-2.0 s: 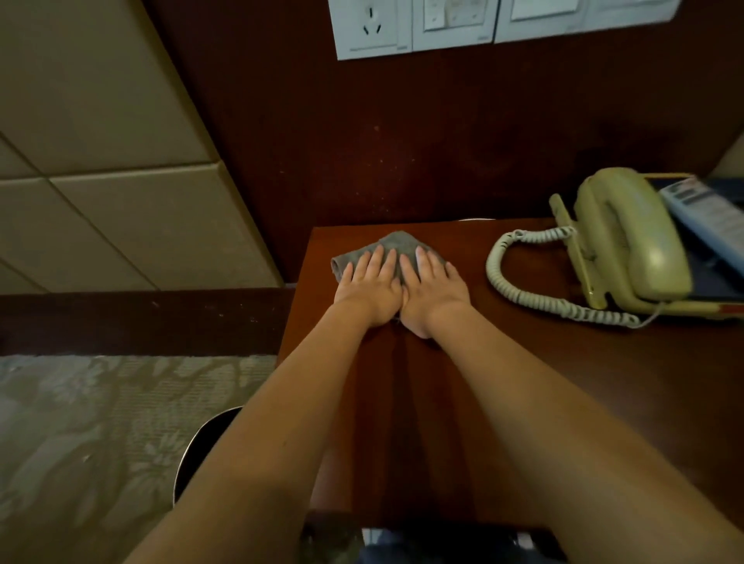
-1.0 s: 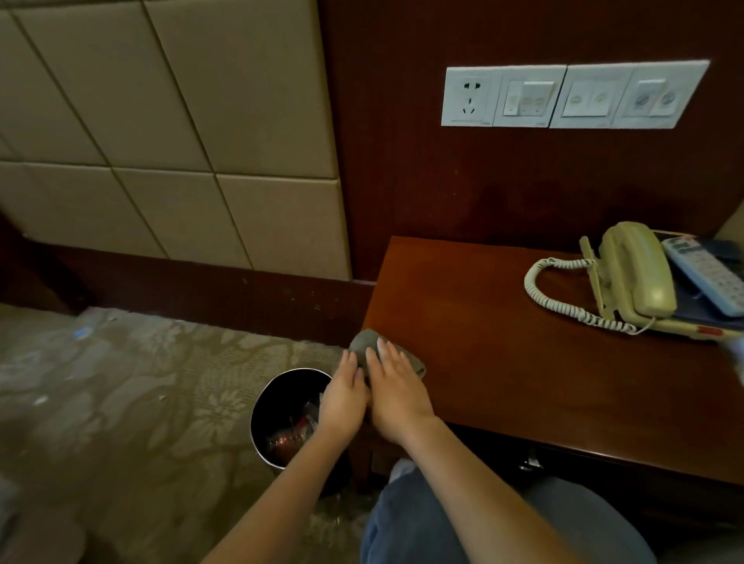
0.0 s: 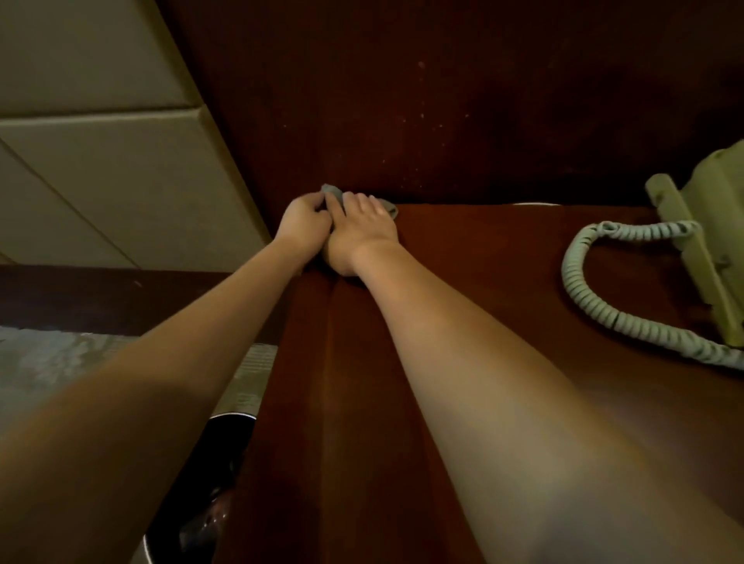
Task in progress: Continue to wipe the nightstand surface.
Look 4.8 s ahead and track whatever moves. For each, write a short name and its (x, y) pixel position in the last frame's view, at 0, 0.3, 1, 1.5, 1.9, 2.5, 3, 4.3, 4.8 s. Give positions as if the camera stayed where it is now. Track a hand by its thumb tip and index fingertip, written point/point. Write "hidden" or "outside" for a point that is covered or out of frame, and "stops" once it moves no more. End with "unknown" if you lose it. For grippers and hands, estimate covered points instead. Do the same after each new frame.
gray cleaning rag: (346, 209) (402, 211) (479, 210) (365, 236) (346, 354) (743, 508) outside outside outside
left hand: (325, 211)/(330, 191) (395, 214)/(406, 221) (468, 215)/(472, 198) (358, 242)/(359, 214) (346, 377)/(334, 323) outside/(733, 436) outside outside outside
right hand: (338, 236)/(335, 186) (391, 239)/(409, 188) (453, 249)/(484, 193) (350, 275)/(367, 214) (339, 399)/(344, 326) outside outside outside outside

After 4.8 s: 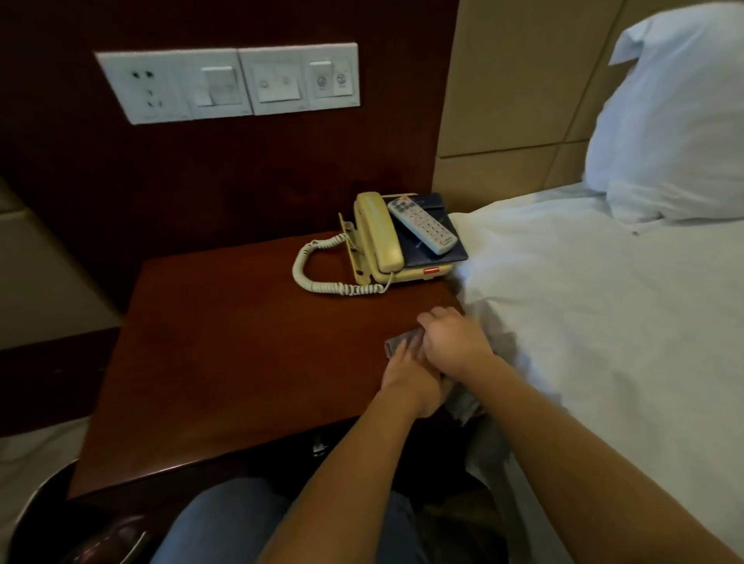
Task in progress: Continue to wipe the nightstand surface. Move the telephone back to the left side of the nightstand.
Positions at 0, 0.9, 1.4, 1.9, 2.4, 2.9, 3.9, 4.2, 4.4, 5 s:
gray cleaning rag: (421, 352) (286, 334) (291, 251) (320, 272) (330, 341) (210, 394) (440, 341) (449, 325) (443, 320) (443, 320)
left hand: (453, 371)/(441, 332) (295, 330)/(288, 298) (295, 249)/(288, 231) (333, 269)/(332, 246) (337, 339)/(334, 312) (211, 397)/(203, 361) (453, 334)/(444, 304) (459, 315)/(449, 290) (386, 234)/(389, 225) (349, 254)/(356, 254)
right hand: (424, 328)/(418, 317) (299, 311)/(289, 301) (318, 258)/(308, 230) (318, 236)/(320, 209) (316, 290)/(308, 274) (210, 348)/(211, 325) (443, 292)/(442, 289) (456, 252)/(463, 233) (448, 226)/(465, 222) (456, 230)/(443, 242)

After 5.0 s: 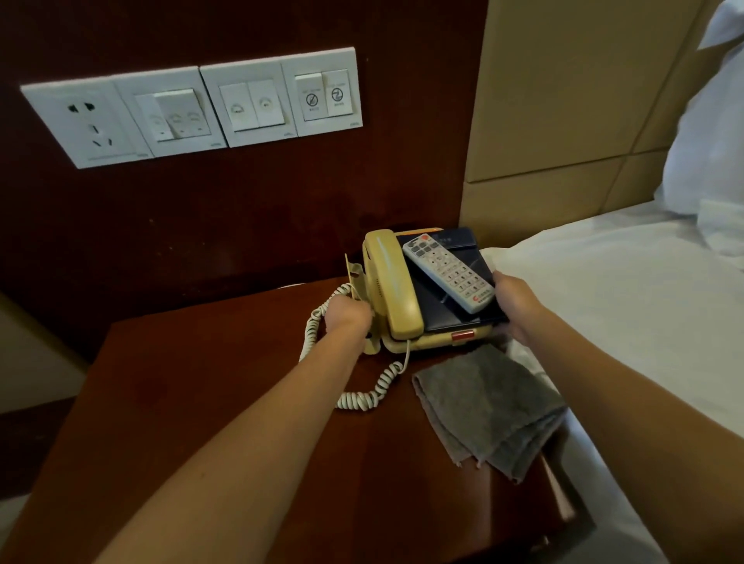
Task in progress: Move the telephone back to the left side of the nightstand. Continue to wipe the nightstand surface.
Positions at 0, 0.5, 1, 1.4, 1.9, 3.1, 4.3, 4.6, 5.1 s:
gray cleaning rag: (488, 407) (488, 407) (488, 407) (488, 407) (488, 407) (489, 392) (439, 421) (440, 364) (411, 274)
yellow corded telephone with blue notepad: (421, 290) (336, 274) (67, 330) (16, 364) (129, 348) (115, 350) stops
white remote control: (449, 273) (368, 252) (116, 296) (66, 330) (168, 326) (138, 331) stops
left hand: (355, 309)/(364, 308) (273, 308)/(275, 310) outside outside (59, 373)/(78, 367) (320, 362)/(316, 335) (428, 493)/(425, 423) (434, 394)/(427, 355) (395, 290)/(390, 269)
right hand: (493, 275)/(476, 288) (421, 256)/(400, 259) (178, 293)/(169, 297) (127, 332)/(127, 329) (214, 331)/(215, 327) (450, 394)/(455, 362) (435, 488)/(442, 417) (432, 388)/(441, 347) (397, 286)/(404, 263)

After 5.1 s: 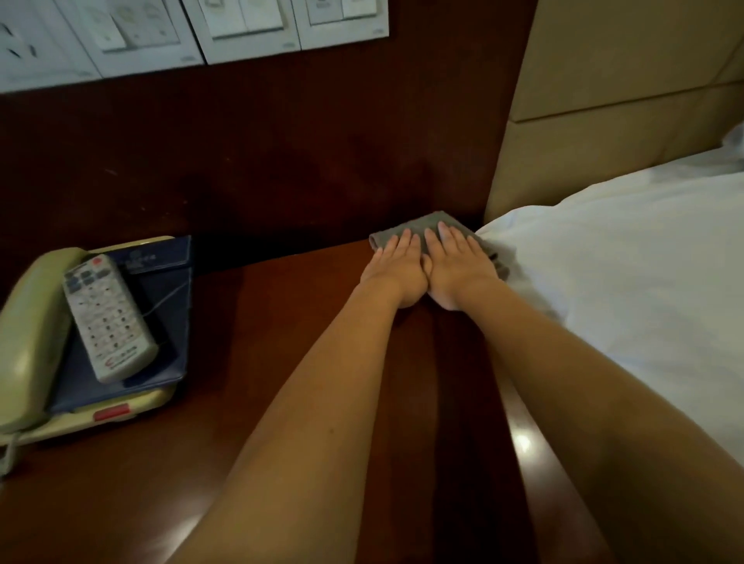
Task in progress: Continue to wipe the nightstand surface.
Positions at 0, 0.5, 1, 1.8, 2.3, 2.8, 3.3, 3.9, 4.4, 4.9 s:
gray cleaning rag: (432, 238) (378, 353) outside (246, 304) (261, 280) (451, 555) outside (192, 417) outside outside
left hand: (421, 257)/(413, 232) (372, 359)/(361, 315) (334, 536)/(325, 455) (276, 321)/(268, 287) (280, 311)/(269, 279) (424, 483)/(401, 408) (562, 533)/(530, 443) (257, 422)/(252, 359) outside/(86, 522) outside/(226, 522)
right hand: (422, 252)/(429, 225) (374, 351)/(381, 303) (336, 529)/(352, 445) (288, 331)/(290, 278) (292, 310)/(293, 269) (426, 478)/(434, 404) (554, 505)/(566, 430) (266, 395)/(276, 340) outside/(111, 503) outside/(252, 518)

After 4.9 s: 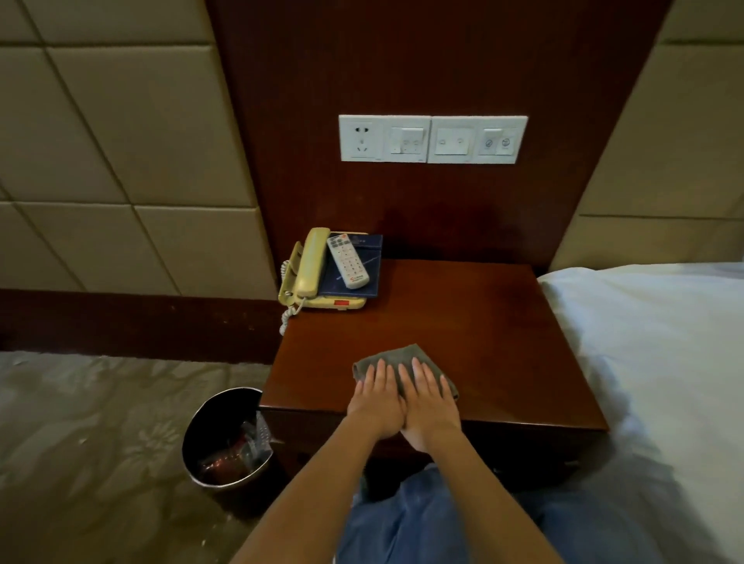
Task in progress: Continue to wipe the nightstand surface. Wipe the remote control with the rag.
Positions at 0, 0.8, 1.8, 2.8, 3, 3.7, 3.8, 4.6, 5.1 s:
gray cleaning rag: (405, 371) (456, 355) (407, 330) (462, 244) (443, 244) (401, 259) (412, 256) (439, 266) (445, 268)
white remote control: (348, 261) (348, 261) (350, 256) (440, 270) (434, 263) (417, 240) (424, 231) (428, 258) (452, 251)
left hand: (399, 391)/(388, 360) (446, 385)/(439, 351) (368, 270)/(333, 255) (442, 277)/(452, 255) (433, 270)/(443, 253) (399, 272)/(417, 261) (409, 257)/(423, 247) (432, 280)/(436, 263) (446, 281)/(451, 264)
right hand: (396, 398)/(404, 358) (443, 378)/(454, 342) (386, 330)/(400, 324) (461, 246)/(465, 225) (441, 252)/(448, 230) (395, 276)/(404, 243) (409, 261)/(410, 238) (434, 277)/(434, 256) (444, 274)/(450, 252)

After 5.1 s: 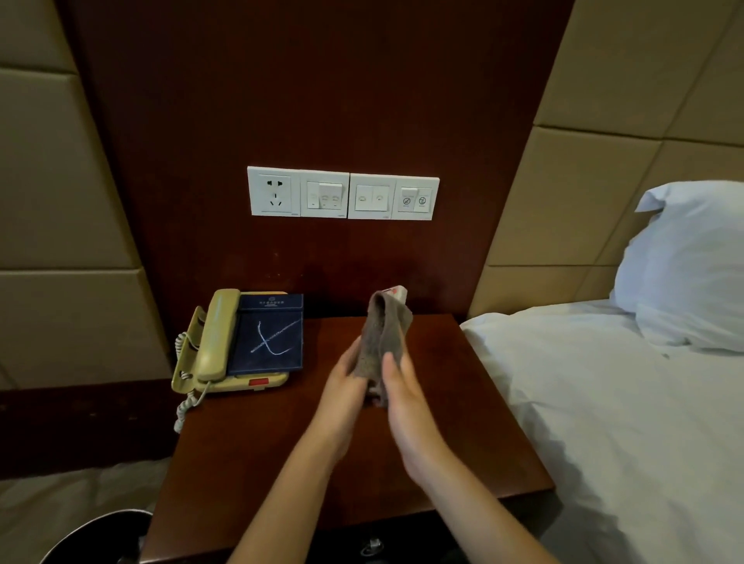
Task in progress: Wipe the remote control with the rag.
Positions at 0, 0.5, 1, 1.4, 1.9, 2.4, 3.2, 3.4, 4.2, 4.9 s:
gray cleaning rag: (384, 341) (381, 334) (390, 324) (397, 317) (412, 308) (396, 320) (336, 360) (375, 326) (393, 340) (383, 365)
white remote control: (389, 320) (380, 329) (370, 338) (375, 344) (397, 366) (382, 372) (341, 333) (363, 387) (334, 377) (342, 389)
left hand: (387, 356)/(388, 334) (399, 361)/(400, 359) (370, 341)/(391, 338) (372, 337)/(396, 333) (393, 348)/(407, 339) (373, 351)/(395, 347) (331, 344)/(355, 352) (359, 359)/(381, 363) (300, 322)/(340, 327) (312, 343)/(342, 344)
right hand: (385, 350)/(387, 321) (385, 340)/(386, 317) (385, 337)/(380, 309) (392, 323)/(385, 303) (407, 316)/(406, 292) (395, 330)/(396, 302) (339, 362)/(356, 326) (375, 332)/(383, 305) (410, 332)/(392, 312) (396, 344)/(391, 325)

